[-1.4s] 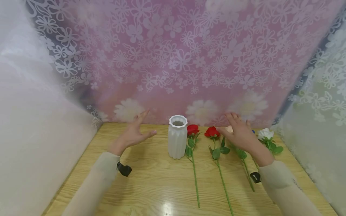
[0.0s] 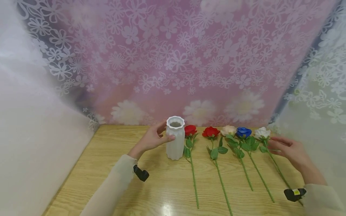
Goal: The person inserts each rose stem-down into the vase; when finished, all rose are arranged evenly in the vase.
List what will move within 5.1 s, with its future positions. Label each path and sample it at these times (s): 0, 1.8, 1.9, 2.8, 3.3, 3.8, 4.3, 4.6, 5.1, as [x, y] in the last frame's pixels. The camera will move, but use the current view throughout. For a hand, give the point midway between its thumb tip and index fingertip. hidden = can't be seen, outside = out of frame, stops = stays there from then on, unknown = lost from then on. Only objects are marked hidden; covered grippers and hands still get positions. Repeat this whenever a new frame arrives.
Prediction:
white rose: [271, 155] [272, 157] [272, 157] [264, 138] [259, 129] [245, 111] [237, 93] [233, 88] [222, 83]
right hand: [273, 140] [278, 162] [278, 162] unknown

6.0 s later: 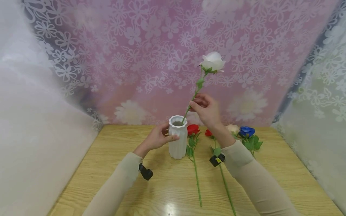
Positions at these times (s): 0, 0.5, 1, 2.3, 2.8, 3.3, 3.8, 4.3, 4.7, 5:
white rose: [197, 91] [189, 99] [186, 103] [186, 114] stops
right hand: [195, 100] [188, 109] [187, 111] [195, 114] [224, 120] [251, 129] [261, 142] [261, 154] [260, 156] [259, 156]

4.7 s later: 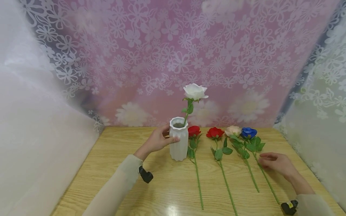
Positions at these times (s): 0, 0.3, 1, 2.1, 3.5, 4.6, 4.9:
blue rose: [255, 155] [255, 155] [256, 155] [259, 144] [235, 109] [216, 91] [204, 96]
right hand: [262, 157] [261, 158] [260, 160] [262, 146] [235, 113] [214, 96] [203, 100]

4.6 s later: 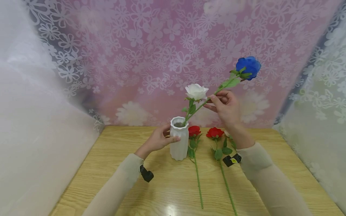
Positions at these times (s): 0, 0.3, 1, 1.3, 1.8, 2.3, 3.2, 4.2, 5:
blue rose: [218, 91] [205, 96] [189, 107] [187, 109] [186, 117] stops
peach rose: [234, 144] [234, 144] [234, 144] [234, 144] [234, 144] [234, 144] [234, 144] [234, 144] [242, 153]
right hand: [215, 96] [204, 100] [190, 113] [188, 116] [188, 121] [207, 121] [246, 136] [250, 156] [247, 158]

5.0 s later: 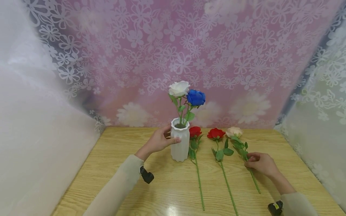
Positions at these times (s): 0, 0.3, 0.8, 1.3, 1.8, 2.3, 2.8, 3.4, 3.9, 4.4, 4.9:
peach rose: [245, 155] [244, 154] [242, 144] [235, 129] [227, 117] [219, 104] [211, 92] [202, 86] [181, 98] [172, 105] [172, 107]
right hand: [249, 159] [248, 158] [245, 149] [239, 135] [233, 123] [221, 112] [210, 102] [200, 98] [186, 107] [178, 113] [178, 115]

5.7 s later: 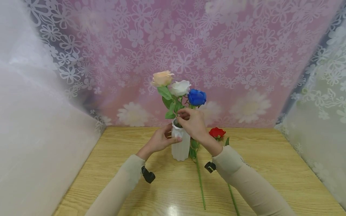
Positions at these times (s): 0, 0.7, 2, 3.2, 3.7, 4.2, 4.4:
peach rose: [173, 108] [178, 121] stops
red rose: [221, 142] [221, 142] [221, 142] [221, 142] [222, 162] [225, 160] [223, 157]
right hand: [180, 115] [192, 117] [232, 147] [228, 168] [226, 169] [229, 165] [227, 161]

